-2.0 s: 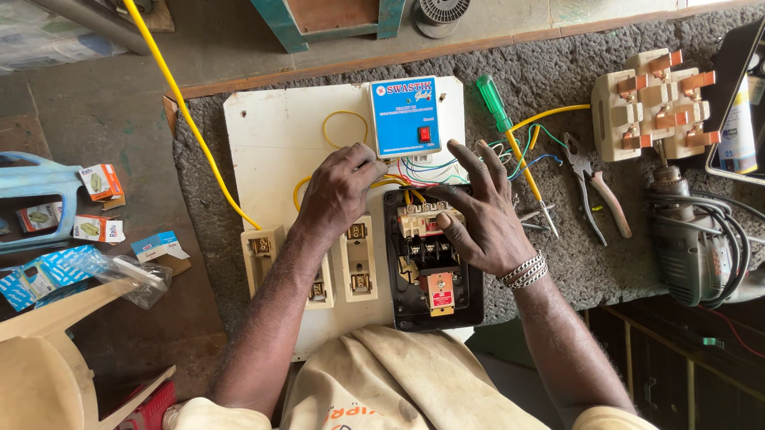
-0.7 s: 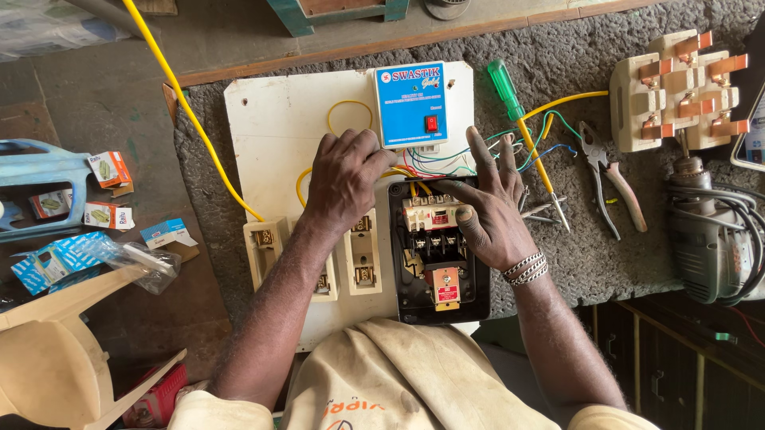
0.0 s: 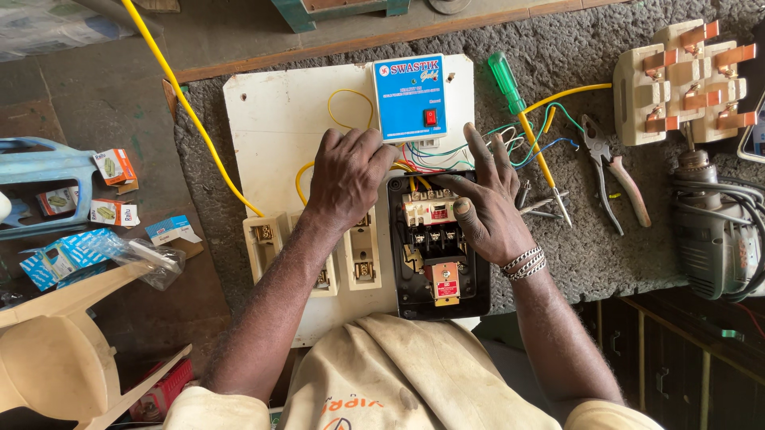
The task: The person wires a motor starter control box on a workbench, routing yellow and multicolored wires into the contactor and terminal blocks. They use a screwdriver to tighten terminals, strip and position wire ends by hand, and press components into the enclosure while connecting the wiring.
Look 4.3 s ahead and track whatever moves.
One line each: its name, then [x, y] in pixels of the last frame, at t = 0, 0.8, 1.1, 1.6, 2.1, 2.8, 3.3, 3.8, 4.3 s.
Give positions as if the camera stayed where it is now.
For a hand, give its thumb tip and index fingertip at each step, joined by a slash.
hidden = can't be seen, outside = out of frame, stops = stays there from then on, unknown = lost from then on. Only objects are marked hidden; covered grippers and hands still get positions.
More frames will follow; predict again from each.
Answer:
thin yellow wire: [349, 91] [346, 101] [340, 106] [324, 113] [306, 121] [301, 128] [296, 126] [299, 124] [303, 121]
left hand: [387, 154]/[387, 155] [376, 165]/[397, 164] [376, 163]/[390, 167] [375, 155]/[382, 169] [353, 171]/[367, 175] [346, 173]/[360, 180] [346, 170]/[356, 178] [349, 175]/[357, 174] [350, 172]/[361, 171]
right hand: [452, 206]/[434, 175] [444, 198]/[440, 185] [437, 202]/[433, 183] [420, 197]/[420, 185] [394, 196]/[406, 189] [389, 201]/[402, 190] [389, 202]/[390, 200] [381, 215]/[380, 206] [383, 213]/[383, 207]

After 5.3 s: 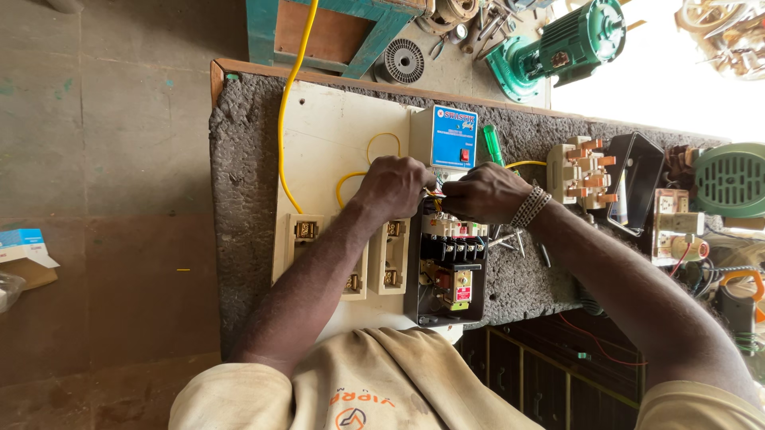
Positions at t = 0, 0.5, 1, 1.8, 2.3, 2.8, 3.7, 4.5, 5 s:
thin yellow wire: [382, 134] [395, 136] [397, 137] [418, 145] stops
left hand: [426, 179]/[429, 182] [457, 210]/[453, 201] [458, 210]/[455, 203] [468, 200]/[460, 194] [463, 199]/[463, 193] [459, 193]/[465, 190] [461, 195]/[462, 194] stops
right hand: [448, 207]/[448, 204] [473, 208]/[474, 200] [478, 210]/[476, 202] [481, 202]/[488, 203] [477, 203]/[482, 203] [485, 213]/[469, 203] [493, 209]/[469, 204] stops

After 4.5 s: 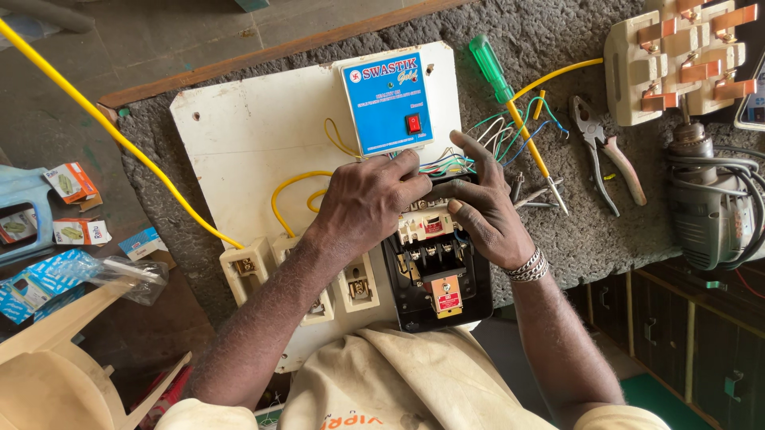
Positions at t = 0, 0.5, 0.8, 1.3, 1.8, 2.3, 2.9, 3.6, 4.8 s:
green-handled screwdriver with yellow shaft: [519, 122] [519, 122] [519, 122] [519, 122] [519, 122] [519, 122] [519, 122] [511, 87] [602, 301]
left hand: [408, 186]/[412, 188] [409, 186]/[410, 189] [414, 195]/[406, 200] [413, 194]/[406, 197] [416, 196]/[410, 199] [418, 198]/[412, 202] [416, 191]/[405, 200] [409, 190]/[392, 202] [421, 188]/[403, 198]
right hand: [449, 207]/[431, 192] [448, 206]/[435, 193] [450, 205]/[436, 193] [450, 208]/[436, 196] [449, 208]/[435, 197] [451, 206]/[436, 195] [465, 199]/[458, 186] [494, 80]/[511, 44] [635, 339]/[690, 318]

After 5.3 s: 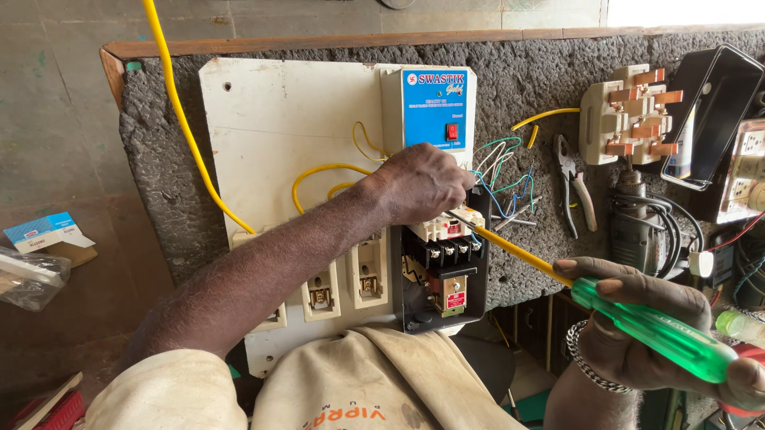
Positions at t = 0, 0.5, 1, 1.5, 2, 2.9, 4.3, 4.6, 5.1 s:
green-handled screwdriver with yellow shaft: [580, 290] [574, 272] [588, 277] [579, 276] [581, 277] [535, 270] [498, 273] [496, 278] [501, 271]
thin yellow wire: [356, 131] [357, 132] [357, 133] [357, 133] [357, 134] [337, 136] stops
left hand: [449, 192]/[429, 201] [454, 191]/[433, 200] [455, 190]/[439, 198] [451, 192]/[434, 199] [450, 192]/[435, 199] [417, 202]/[414, 202] [421, 200]/[421, 200] [415, 204]/[415, 202] [428, 204]/[426, 204]
right hand: outside/[624, 287] [686, 316]/[606, 250] [629, 309]/[700, 286] [626, 313]/[689, 298] [618, 307]/[726, 351] [568, 321]/[534, 278] [512, 296]/[496, 264] [520, 327]/[492, 266] [516, 288]/[513, 264]

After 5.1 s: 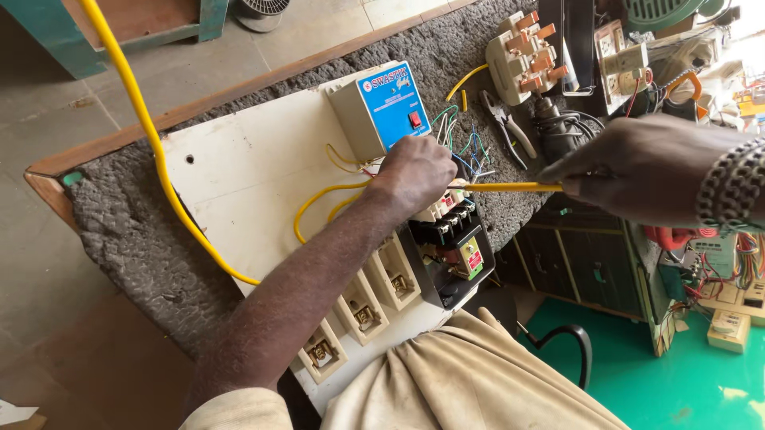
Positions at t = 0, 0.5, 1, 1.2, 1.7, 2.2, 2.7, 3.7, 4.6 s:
green-handled screwdriver with yellow shaft: [556, 188] [569, 188] [573, 200] [638, 181] [519, 151] [526, 137] stops
thin yellow wire: [330, 153] [331, 152] [331, 155] [336, 152] [370, 135] [403, 124] [366, 140] [381, 149] [372, 128]
left hand: [438, 176]/[434, 177] [438, 178]/[434, 180] [433, 177]/[429, 177] [429, 177]/[426, 183] [444, 170]/[444, 172] [427, 168]/[442, 156] [412, 174]/[400, 166] [386, 153]/[377, 154] [410, 175]/[403, 167]
right hand: [575, 194]/[553, 182] [609, 214]/[559, 184] [600, 214]/[567, 193] [647, 193]/[617, 167] [526, 186]/[532, 161] [522, 171]/[523, 150] [486, 194]/[465, 155] [486, 213]/[460, 167] [484, 198]/[463, 165]

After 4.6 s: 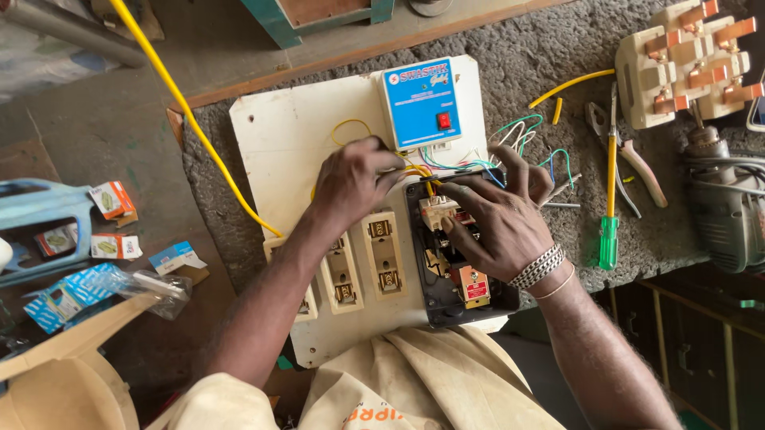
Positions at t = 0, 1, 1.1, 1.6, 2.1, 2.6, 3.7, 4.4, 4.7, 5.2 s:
thin yellow wire: [348, 122] [347, 118] [347, 120] [413, 173] [367, 142] stops
short thick yellow wire: [314, 191] [314, 191] [314, 191] [314, 191] [314, 191] [314, 191] [353, 169] [383, 162] [389, 163] [388, 168]
left hand: [403, 179]/[396, 169] [408, 137]/[379, 103] [410, 140]/[379, 100] [411, 137]/[373, 55] [415, 181]/[381, 112] [431, 258]/[434, 243] [344, 187]/[340, 177] [384, 196]/[379, 159] [383, 184]/[392, 151] [386, 188]/[381, 158]
right hand: [448, 225]/[443, 182] [474, 232]/[454, 163] [472, 234]/[452, 172] [474, 246]/[454, 178] [500, 230]/[486, 185] [523, 238]/[521, 215] [524, 208]/[527, 184] [408, 208]/[402, 183] [413, 197]/[418, 172] [414, 196]/[425, 169]

